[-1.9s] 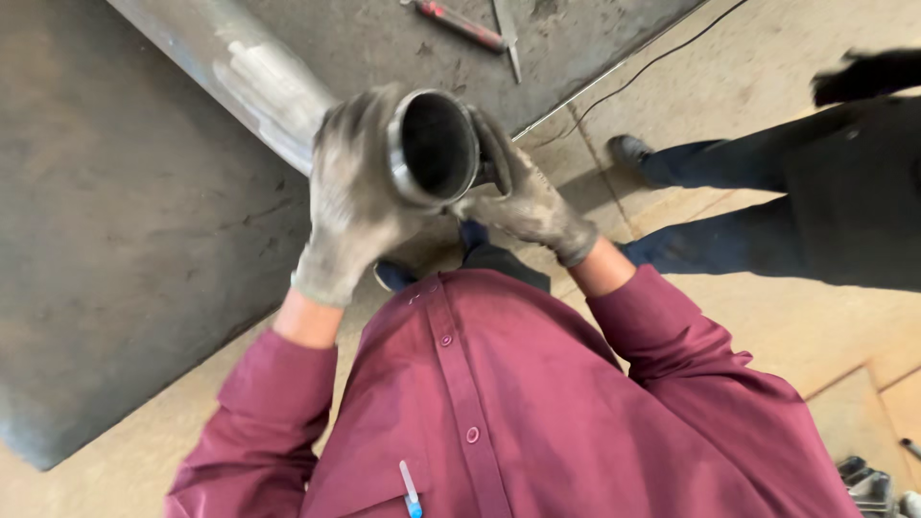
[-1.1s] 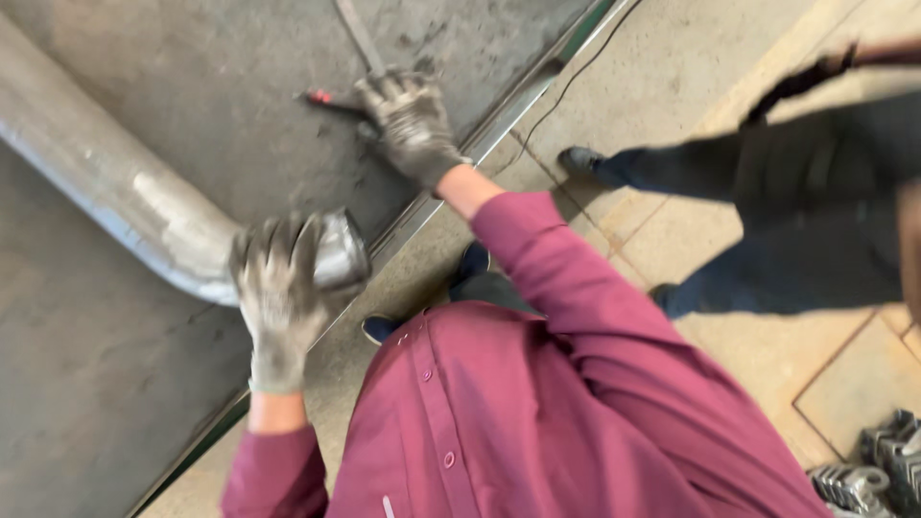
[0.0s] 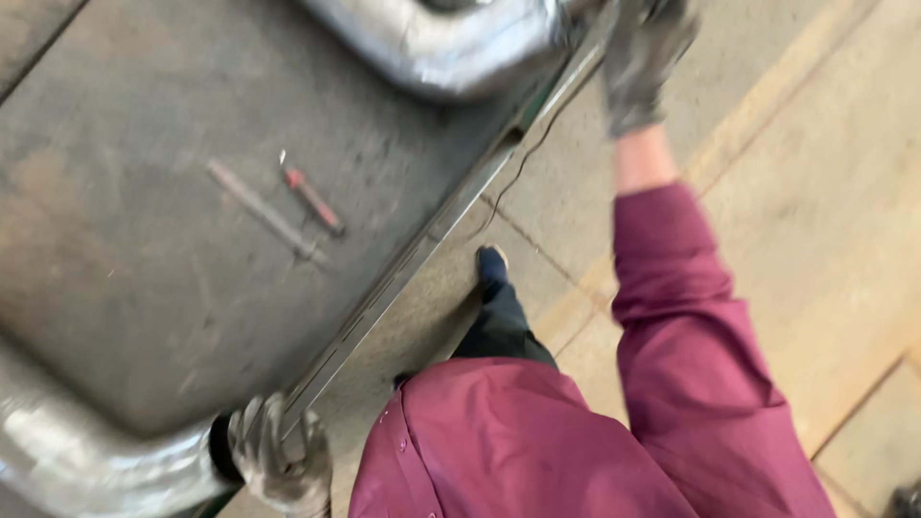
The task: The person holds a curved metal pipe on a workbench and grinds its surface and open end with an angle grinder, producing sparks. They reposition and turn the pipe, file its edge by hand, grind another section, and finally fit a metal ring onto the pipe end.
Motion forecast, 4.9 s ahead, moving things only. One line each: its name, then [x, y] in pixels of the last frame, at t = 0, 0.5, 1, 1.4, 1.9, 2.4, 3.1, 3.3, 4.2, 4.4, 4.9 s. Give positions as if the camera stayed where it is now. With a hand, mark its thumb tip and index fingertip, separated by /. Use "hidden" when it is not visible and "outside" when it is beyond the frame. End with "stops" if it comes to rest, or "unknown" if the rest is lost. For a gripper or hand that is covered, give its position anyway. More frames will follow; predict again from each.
curved metal pipe: [65, 453] [155, 473] [155, 473] [155, 473] [155, 473] [155, 473] [135, 481] [142, 456] [50, 478] [28, 489] [36, 489]
yellow angle grinder: hidden outside outside [593, 226] [525, 450] [495, 300] [499, 279] [480, 299] [396, 387] [372, 438] [254, 498]
left hand: [310, 406]/[280, 397] [410, 332]/[383, 314] [494, 280]/[473, 247] [537, 332]/[463, 269] outside/[514, 446] [444, 383]/[416, 341] [241, 344]/[250, 347] [232, 356]/[237, 361] [177, 461]/[119, 392] [200, 498]/[125, 407] [232, 462]/[148, 412]
right hand: [600, 2]/outside outside outside [556, 263]/[576, 191] outside/[444, 473] [468, 346]/[469, 232] [461, 309]/[491, 239] [453, 335]/[467, 264] [386, 432]/[386, 365] [356, 479]/[362, 400] outside/[255, 471]

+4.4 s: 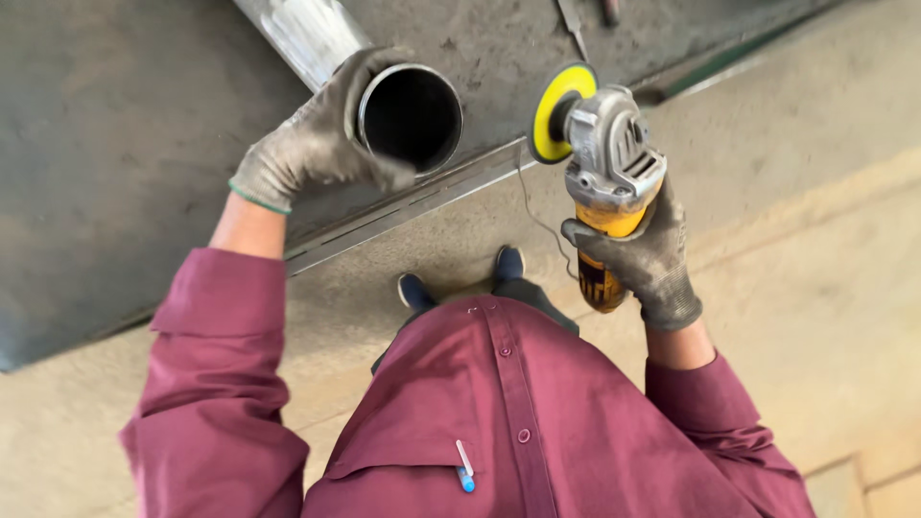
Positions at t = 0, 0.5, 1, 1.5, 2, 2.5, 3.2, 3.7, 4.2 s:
curved metal pipe: [328, 50] [313, 65] [294, 73] [362, 116] [363, 115] [310, 75] [351, 108] stops
yellow angle grinder: [607, 194] [501, 183] [442, 199] [490, 198] [490, 235] [468, 146] [515, 157] [441, 252] [506, 201]
left hand: [408, 180]/[402, 49] [413, 182]/[409, 71] [412, 185]/[401, 60] [412, 180]/[399, 72] [411, 175]/[394, 76] [403, 176]/[389, 72] [403, 179]/[390, 78] [395, 178]/[379, 73] [390, 180]/[371, 77]
right hand: [566, 229]/[612, 158] [475, 235]/[520, 156] [415, 256]/[447, 155] [474, 257]/[509, 179] [486, 288]/[517, 210] [474, 199]/[505, 124] [499, 221]/[536, 135] [434, 305]/[462, 235] [480, 255]/[515, 183]

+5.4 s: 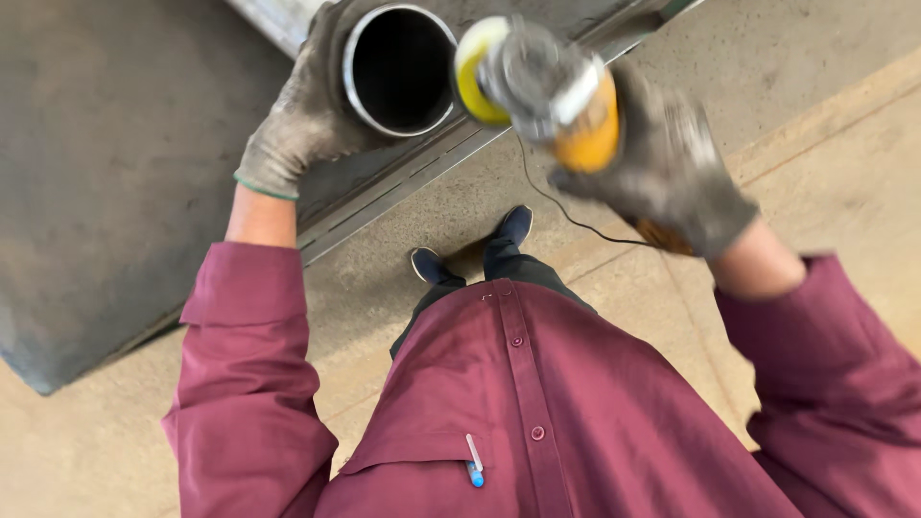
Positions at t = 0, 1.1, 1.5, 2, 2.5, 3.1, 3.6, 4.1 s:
curved metal pipe: [353, 50] [284, 17] [325, 64] [325, 64] [325, 64] [325, 64] [317, 60] [272, 112]
yellow angle grinder: [568, 115] [780, 177] [807, 124] [833, 156] outside outside outside outside
left hand: [419, 130]/[385, 15] [435, 112]/[426, 38] [623, 260]/[668, 218] [640, 293]/[668, 176] [655, 122]/[590, 51] [477, 161]/[433, 123] [435, 103]/[432, 68] [347, 155]/[349, 117]
right hand: [549, 185]/[587, 75] [737, 194]/[734, 137] [817, 133]/[754, 81] [838, 163]/[768, 96] [602, 33]/outside outside outside outside

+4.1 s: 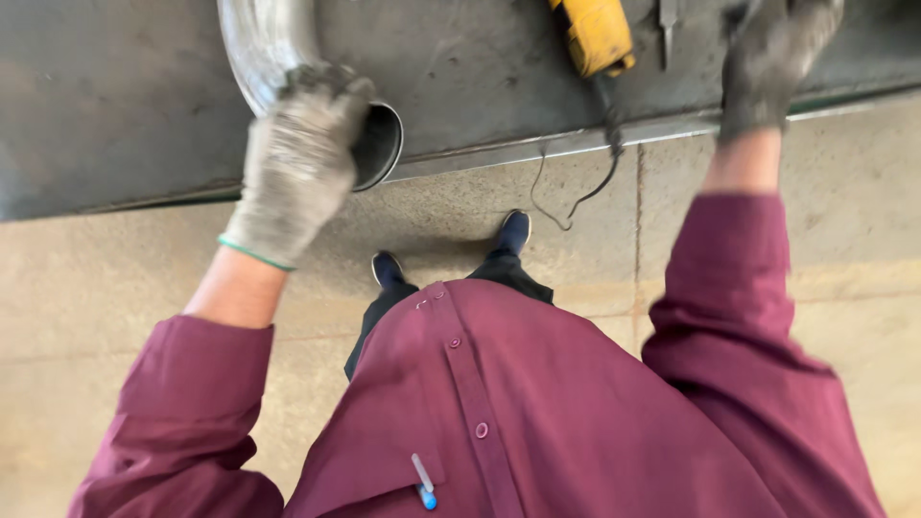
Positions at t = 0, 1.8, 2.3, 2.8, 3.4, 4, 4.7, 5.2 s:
curved metal pipe: [276, 58] hidden hidden hidden [290, 173] [306, 172] [260, 151] [235, 139]
red-handled deburring tool: hidden hidden [292, 233] hidden hidden hidden [308, 243] [329, 184]
right hand: outside [335, 206]/[343, 200] [292, 205]/[286, 235] [289, 212]/[311, 214] [357, 189]/[379, 176] [414, 155]/[401, 170] [317, 214]/[327, 249] [325, 189]/[339, 178]

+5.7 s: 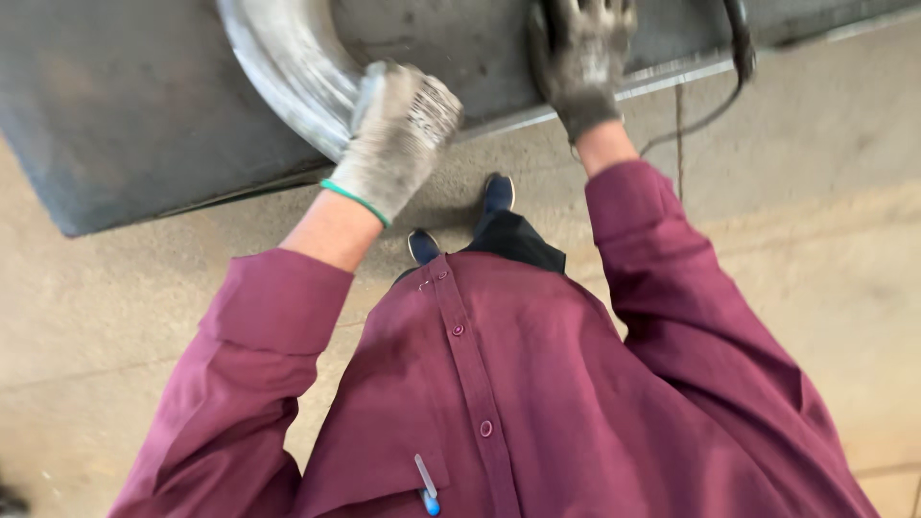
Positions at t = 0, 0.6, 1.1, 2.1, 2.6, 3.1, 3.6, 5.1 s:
curved metal pipe: [299, 75] [439, 30] [464, 48] outside outside [462, 33] [424, 27] [399, 27]
red-handled deburring tool: [581, 59] outside outside stops
left hand: [427, 85]/[430, 82] [387, 86]/[407, 47] [499, 68]/[525, 21] [463, 29]/outside [463, 43]/outside [413, 8]/[491, 33] [380, 103]/[402, 32] [327, 46]/[332, 72]

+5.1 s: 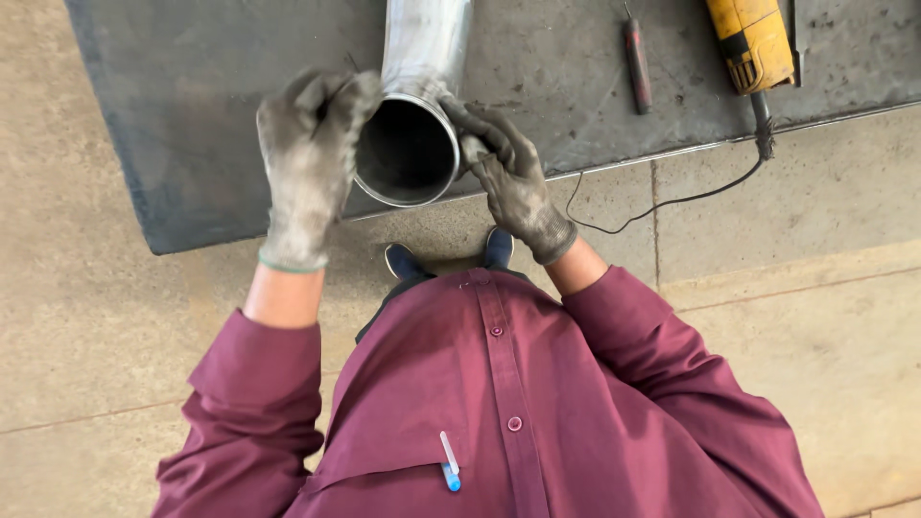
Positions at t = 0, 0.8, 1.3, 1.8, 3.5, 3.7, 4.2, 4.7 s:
curved metal pipe: [417, 79] [384, 55] [353, 36] [340, 72] [272, 125] [262, 137] [270, 125] [278, 120]
left hand: [364, 82]/[360, 104] [343, 176]/[346, 120] [309, 237]/[323, 172] [317, 249]/[318, 185] [95, 153]/[83, 139] [90, 156]/[87, 140] [101, 151]/[103, 134] [245, 208]/[102, 131]
right hand: [470, 148]/[468, 104] [426, 150]/[410, 114] [348, 147]/[307, 119] unknown

